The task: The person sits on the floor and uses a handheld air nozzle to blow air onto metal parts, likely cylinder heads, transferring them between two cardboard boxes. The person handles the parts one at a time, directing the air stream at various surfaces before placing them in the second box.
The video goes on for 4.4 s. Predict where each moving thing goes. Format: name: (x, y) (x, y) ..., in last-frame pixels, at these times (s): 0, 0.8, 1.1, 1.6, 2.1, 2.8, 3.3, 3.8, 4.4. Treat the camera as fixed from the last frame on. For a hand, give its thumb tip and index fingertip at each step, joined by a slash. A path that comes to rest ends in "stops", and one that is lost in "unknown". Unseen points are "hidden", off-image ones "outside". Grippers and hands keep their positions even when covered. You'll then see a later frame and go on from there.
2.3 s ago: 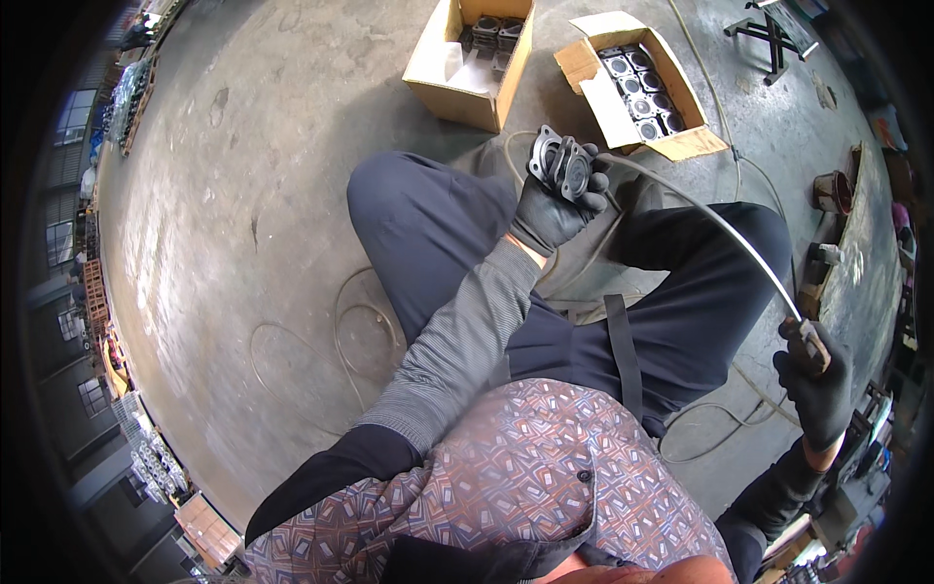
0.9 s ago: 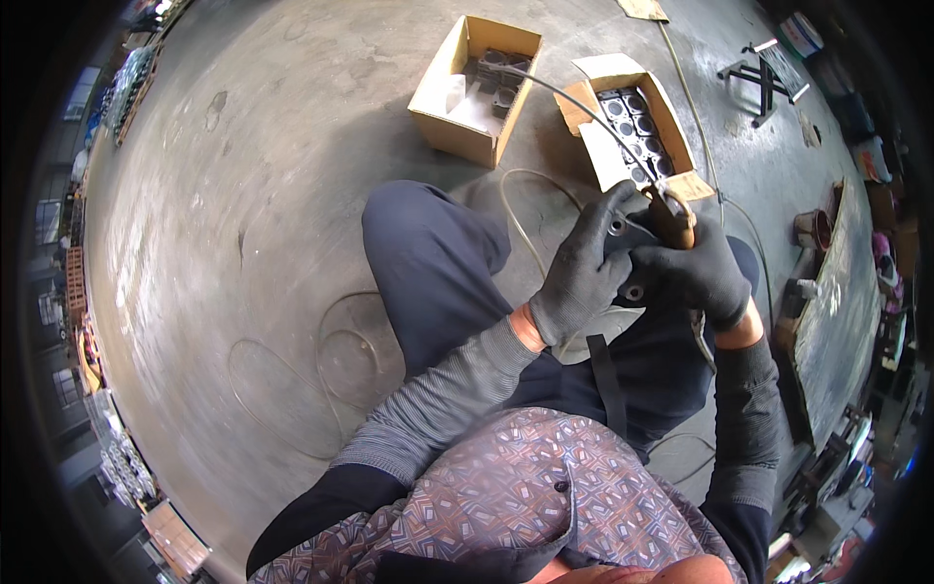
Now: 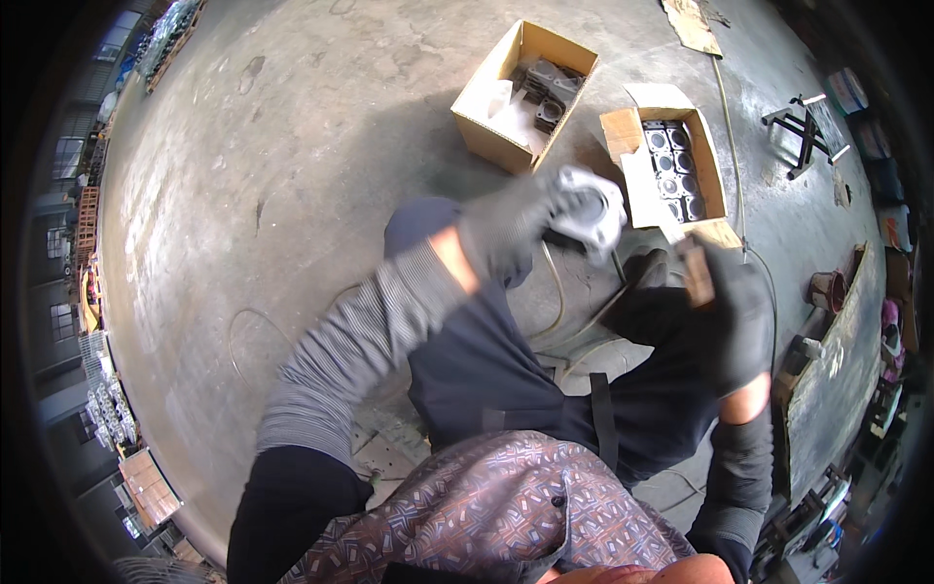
air blow gun with long nozzle: (696, 272) (793, 199) (793, 197) (793, 203) (791, 206) (784, 264) (755, 315) (746, 314) (789, 357)
finned metal engine cylinder: (587, 210) (546, 122) (547, 126) (544, 128) (540, 131) hidden hidden hidden hidden
finned metal engine cylinder: (673, 209) (673, 209) (673, 209) (673, 209) (673, 209) (673, 209) (673, 209) (667, 214) (702, 187)
left hand: (588, 201)/(603, 195) (552, 110)/(542, 104) (542, 112)/(538, 110) (546, 116)/(546, 126) (536, 129)/(530, 125) (550, 70)/(548, 65) (649, 212)/(655, 213) (648, 225)/(647, 223) (692, 176)/(697, 177)
right hand: (688, 282)/(694, 238) (771, 207)/(776, 189) (771, 203)/(776, 186) (772, 211)/(776, 194) (769, 213)/(773, 194) (765, 275)/(771, 263) (747, 323)/(750, 311) (740, 319)/(744, 309) (776, 368)/(780, 354)

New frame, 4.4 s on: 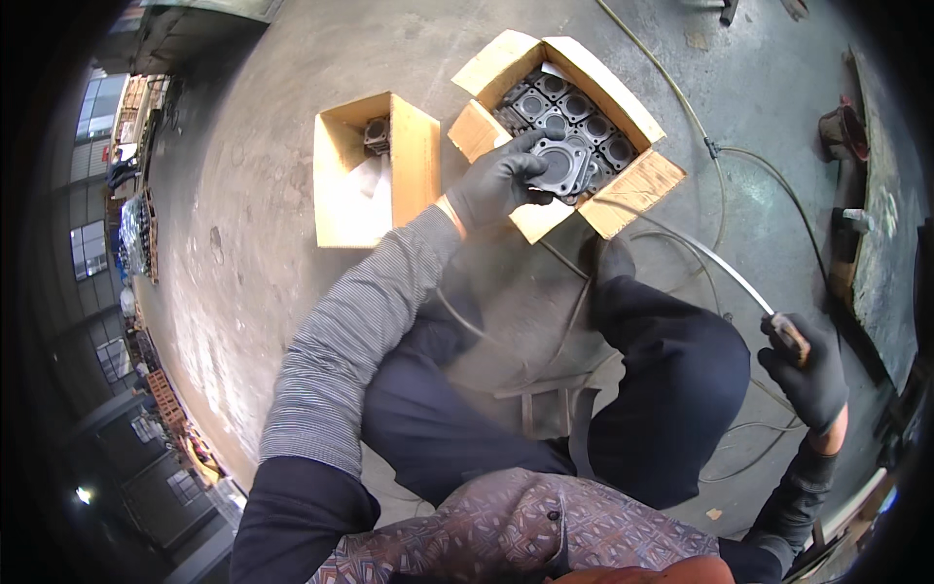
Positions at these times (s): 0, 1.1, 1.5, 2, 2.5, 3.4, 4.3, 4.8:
air blow gun with long nozzle: (790, 336) (755, 553) (745, 583) (745, 534) (575, 446) (615, 409) (584, 391) (581, 388)
finned metal engine cylinder: (556, 165) (518, 318) (492, 320) (490, 328) (525, 435) (547, 410) (539, 397) (503, 390)
left hand: (538, 158)/(561, 143) (495, 276)/(524, 285) (476, 274)/(502, 292) (480, 289)/(509, 308) (540, 426)/(582, 413) (519, 362)/(543, 358) (512, 388)/(556, 347) (481, 373)/(504, 353)
right hand: (769, 361)/(774, 334) (714, 552)/(736, 532) (705, 566)/(725, 549) (707, 543)/(722, 514) (569, 465)/(556, 434) (580, 429)/(592, 397) (554, 407)/(566, 386) (545, 408)/(552, 386)

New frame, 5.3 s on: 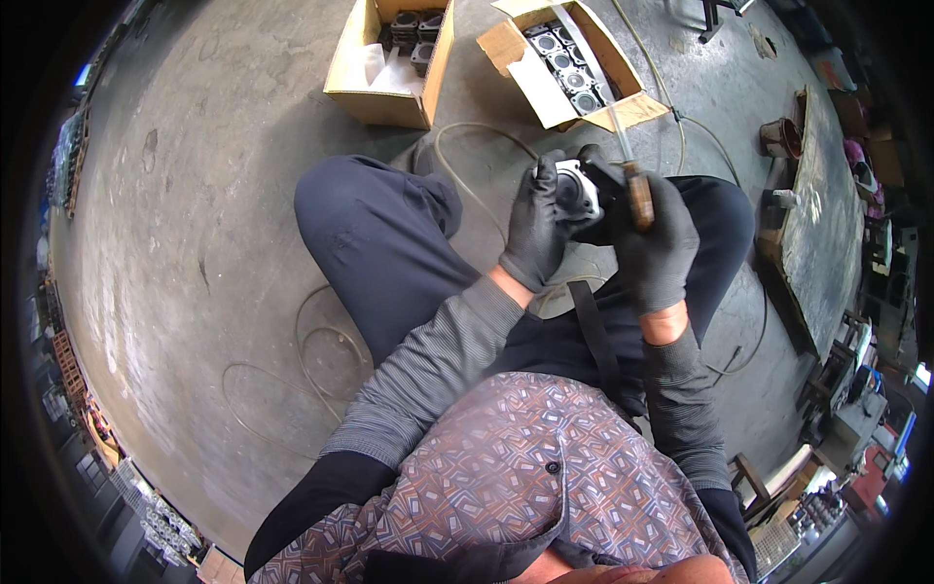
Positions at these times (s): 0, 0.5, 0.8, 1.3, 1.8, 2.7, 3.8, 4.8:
air blow gun with long nozzle: (638, 196) (680, 207) (758, 289) (733, 288) (739, 287) (768, 254) (669, 90) (660, 96)
finned metal engine cylinder: (579, 196) (558, 176) (523, 164) (521, 172) (518, 168) (503, 157) (428, 62) (426, 65)
left hand: (544, 168)/(566, 161) (516, 150)/(552, 142) (495, 136)/(515, 141) (497, 145)/(515, 141) (493, 144)/(512, 142) (487, 137)/(510, 138) (429, 57)/(415, 52) (422, 69)/(414, 66)
right hand: (625, 199)/(634, 178) (641, 231)/(651, 189) (727, 312)/(726, 276) (727, 311)/(727, 285) (725, 310)/(728, 281) (743, 280)/(743, 248) (651, 104)/(649, 97) (644, 104)/(640, 101)

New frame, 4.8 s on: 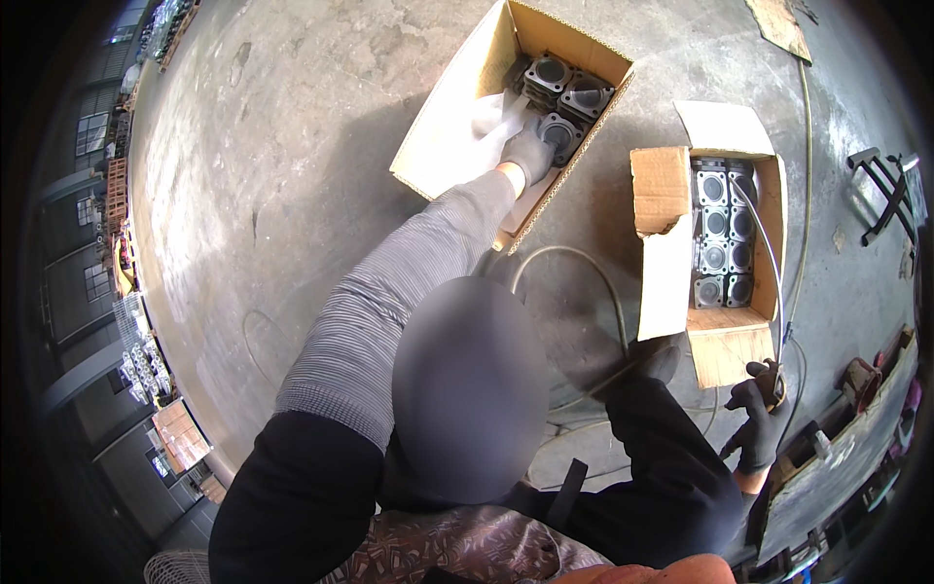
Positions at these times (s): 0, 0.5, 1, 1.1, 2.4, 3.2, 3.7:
air blow gun with long nozzle: (773, 384) (774, 382) (775, 382) (774, 391) (747, 438) (740, 439) (753, 478)
finned metal engine cylinder: (712, 257) (712, 257) (712, 257) (712, 257) (711, 252) (704, 262) (732, 272)
left hand: (549, 141)/(542, 127) (544, 140)/(552, 141) (545, 151)/(540, 151) (537, 152)/(531, 151) (700, 264)/(719, 252) (694, 278)/(709, 273) (733, 260)/(722, 251)
right hand: (751, 384)/(754, 365) (748, 382)/(755, 360) (747, 384)/(756, 360) (748, 390)/(760, 363) (733, 431)/(741, 421) (725, 434)/(737, 421) (736, 477)/(745, 462)

